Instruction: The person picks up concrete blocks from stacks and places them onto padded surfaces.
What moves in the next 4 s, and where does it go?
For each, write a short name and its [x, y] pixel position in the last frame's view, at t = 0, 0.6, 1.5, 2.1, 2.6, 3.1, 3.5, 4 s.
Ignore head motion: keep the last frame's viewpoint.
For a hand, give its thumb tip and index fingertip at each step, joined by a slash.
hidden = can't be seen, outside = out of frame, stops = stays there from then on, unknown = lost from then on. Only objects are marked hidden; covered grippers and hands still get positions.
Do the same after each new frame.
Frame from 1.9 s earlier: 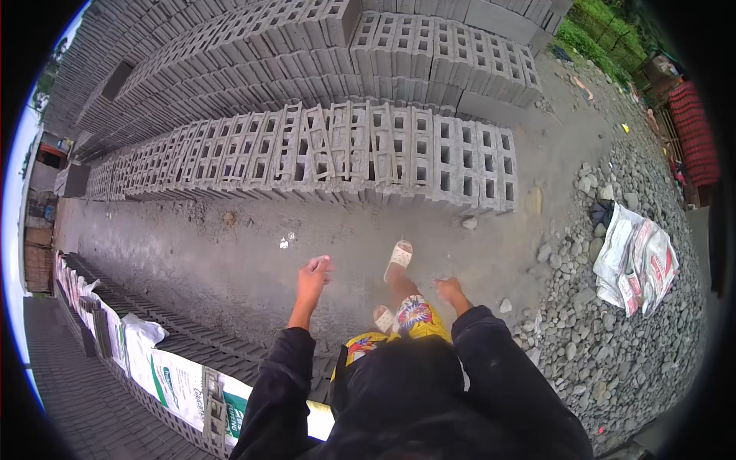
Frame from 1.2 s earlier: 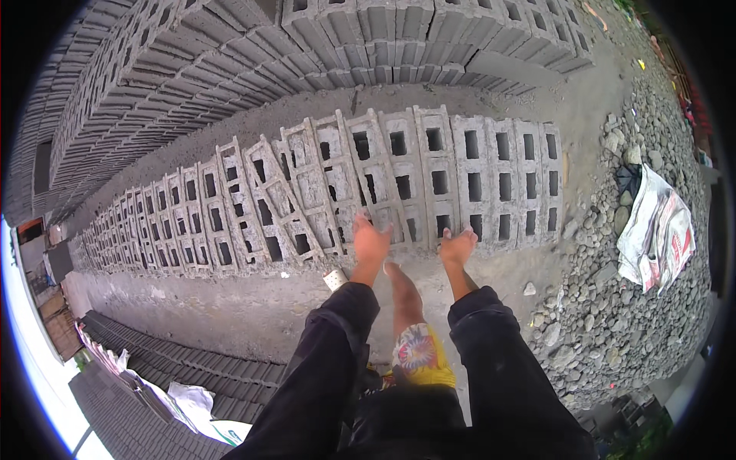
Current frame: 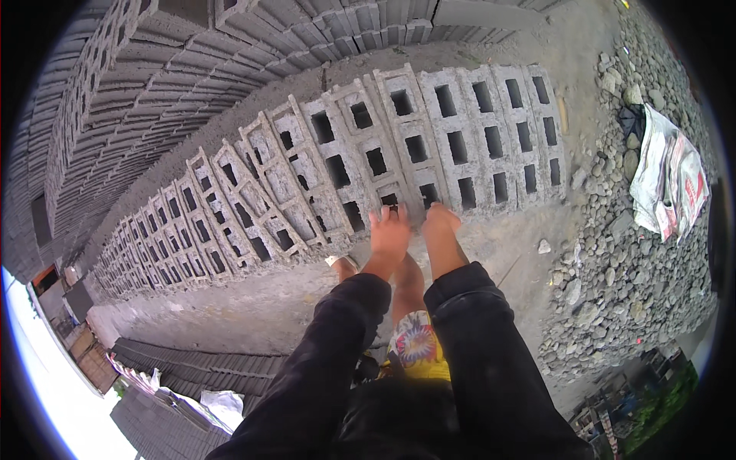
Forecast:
bunch of gray ladder-shaped block plates: [411, 140] [411, 136] [338, 264] [390, 281] [382, 231] [369, 247] [277, 243] [300, 256]
gray ladder-shaped block plate: [370, 149] [290, 139] hidden hidden hidden hidden hidden hidden
gray ladder-shaped block plate: [299, 170] [299, 170] [299, 170] [313, 162] [347, 216] hidden hidden hidden
gray ladder-shaped block plate: [247, 200] [247, 200] [247, 200] [247, 200] [247, 200] [255, 195] [272, 191] [264, 193]
left hand: [403, 223]/[399, 202] [305, 165]/[297, 193] [411, 296]/[402, 259] [345, 236]/[341, 224] [427, 265]/[412, 220] [312, 232]/[290, 226] [334, 234]/[320, 224] [329, 233]/[320, 226]
right hand: [435, 197]/[438, 211] [435, 168]/[422, 180] [475, 257]/[437, 251] [513, 255]/[504, 264] [465, 221]/[413, 210] [412, 213]/[416, 213] [324, 218]/[334, 216] [368, 216]/[362, 225]

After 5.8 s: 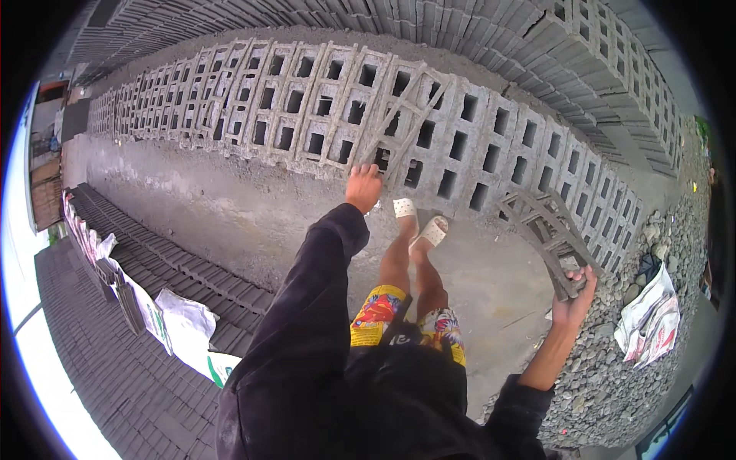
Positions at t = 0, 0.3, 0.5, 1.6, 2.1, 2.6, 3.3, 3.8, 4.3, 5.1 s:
bunch of gray ladder-shaped block plates: [549, 239] [542, 236] [539, 234] [529, 354] [515, 410] [439, 409] [425, 421] [451, 384] [413, 423] [399, 430]
gray ladder-shaped block plate: [399, 122] [388, 111] [382, 116] outside [529, 293] outside [300, 47] [415, 309] [297, 104] [406, 265]
gray ladder-shaped block plate: [394, 115] [372, 105] [366, 110] hidden hidden hidden hidden hidden hidden hidden
left hand: [370, 186]/[371, 174] [337, 161]/[342, 149] [333, 170]/[336, 159] outside [479, 248]/[452, 242] [315, 22]/[289, 19] [290, 24]/[279, 36] [369, 311]/[357, 289] [308, 80]/[301, 89] [396, 281]/[391, 265]
right hand: [587, 261]/[582, 267] [586, 264]/[580, 269] [587, 267]/[581, 271] [557, 342]/[553, 349] [551, 440]/[548, 444] [471, 422]/[468, 424] [441, 458]/outside [479, 423]/[473, 428] [436, 439]/[432, 442] [421, 458]/[418, 459]

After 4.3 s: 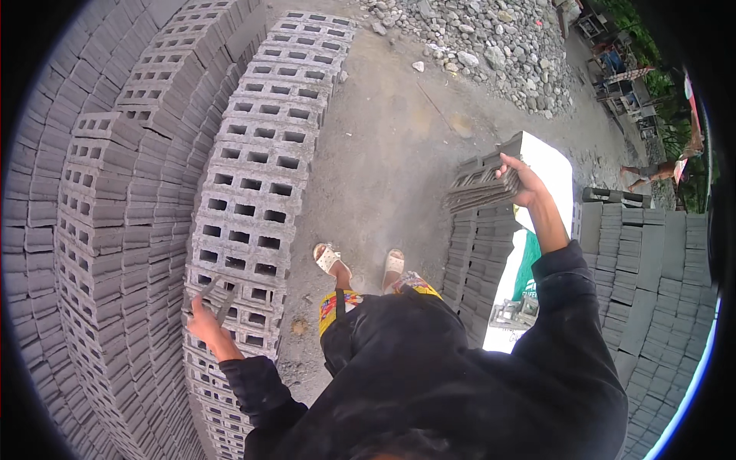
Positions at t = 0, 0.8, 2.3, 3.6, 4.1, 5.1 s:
bunch of gray ladder-shaped block plates: [485, 182] [489, 195] [489, 242] [443, 220] [460, 204] [585, 244]
gray ladder-shaped block plate: [216, 301] [299, 216] hidden hidden hidden hidden
left hand: [194, 289]/[202, 296] [319, 222]/[311, 227] [479, 246]/[474, 238] [446, 235]/[441, 223] [451, 208]/[448, 188] [575, 236]/[582, 243]
right hand: [500, 153]/[505, 157] [519, 164]/[522, 167] [494, 223]/[468, 233] [473, 213]/[441, 207] [491, 204]/[448, 197] [587, 259]/[581, 244]

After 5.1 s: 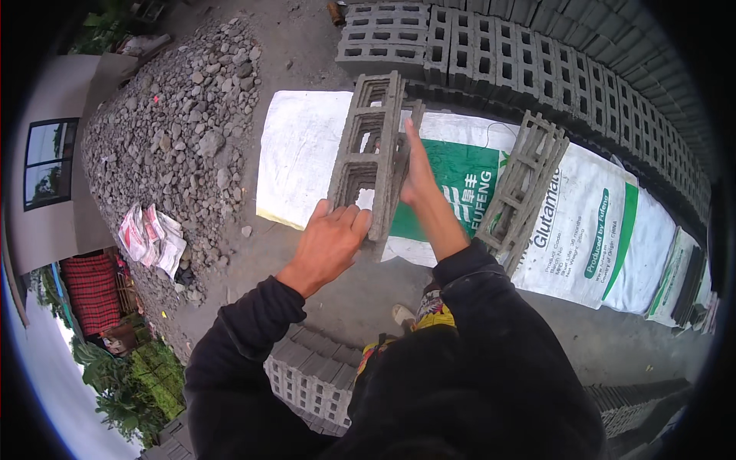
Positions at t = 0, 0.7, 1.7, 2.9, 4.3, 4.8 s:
bunch of gray ladder-shaped block plates: [371, 159] [406, 169] [407, 172] [421, 171] hidden hidden
left hand: [349, 240]/[359, 222] [396, 234]/[387, 211] [400, 139]/[396, 145] [409, 170]/[401, 164] [390, 399]/[399, 395] [447, 419]/[442, 421]
right hand: [411, 120]/[384, 127] [437, 141]/[456, 146] [427, 149]/[438, 141] [431, 163]/[446, 155] [336, 390]/[343, 376] [427, 409]/[429, 405]

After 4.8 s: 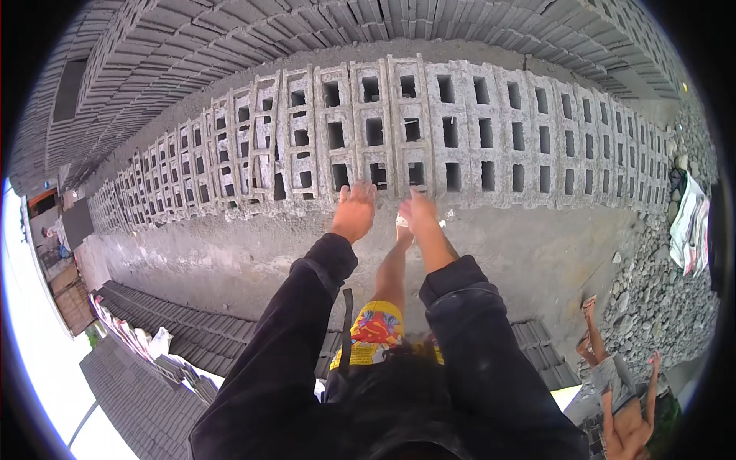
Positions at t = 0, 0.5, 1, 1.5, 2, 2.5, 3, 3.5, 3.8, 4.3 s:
bunch of gray ladder-shaped block plates: [411, 124] [404, 148] [403, 242] [333, 261] [265, 241] [249, 244] [245, 286] [268, 363] [252, 364] [254, 288]
gray ladder-shaped block plate: [373, 127] [350, 149] hidden hidden hidden hidden hidden hidden hidden hidden
gray ladder-shaped block plate: [335, 129] [335, 129] [335, 129] [338, 136] [317, 216] hidden hidden hidden hidden hidden
left hand: [370, 203]/[372, 184] [393, 202]/[387, 184] [374, 218]/[371, 211] [347, 202]/[344, 191] [291, 216]/[301, 193] [300, 195]/[300, 182] [276, 199]/[276, 189] [322, 344]/[319, 298] [330, 375]/[334, 339] [264, 197]/[265, 189]
right hand: [408, 185]/[407, 189] [442, 189]/[426, 186] [451, 235]/[436, 234] [412, 240]/[407, 238] [390, 228]/[360, 221] [358, 276]/[343, 286] [349, 289]/[346, 298] [354, 325]/[329, 296] [353, 336]/[344, 324] [340, 307]/[342, 318]

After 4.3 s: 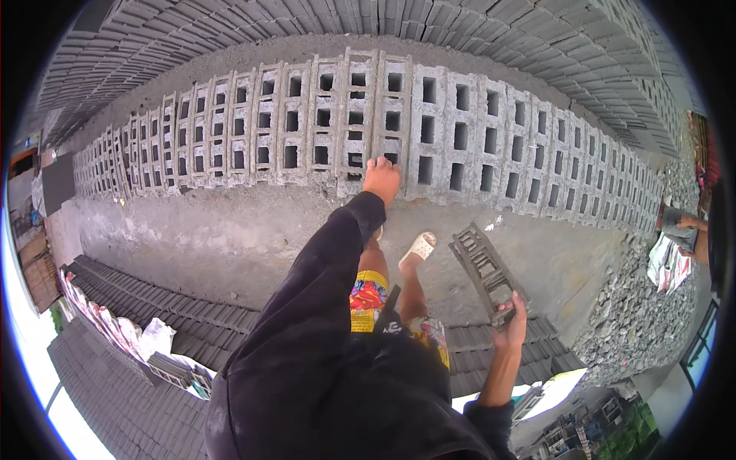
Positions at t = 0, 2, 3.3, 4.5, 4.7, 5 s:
bunch of gray ladder-shaped block plates: [486, 274] [501, 389] [478, 406] [440, 332] [436, 316] [444, 290]
gray ladder-shaped block plate: [392, 115] [332, 238] outside [446, 299] hidden hidden
left hand: [392, 176]/[392, 168] [305, 230]/[287, 247] outside [463, 323]/[450, 312] [460, 322]/[448, 305] [456, 311]/[450, 287]
right hand: [517, 290]/[515, 300] [528, 396]/[526, 402] [512, 421]/[508, 429] [458, 328]/[454, 325] [472, 326]/[462, 310] [471, 312]/[454, 291]

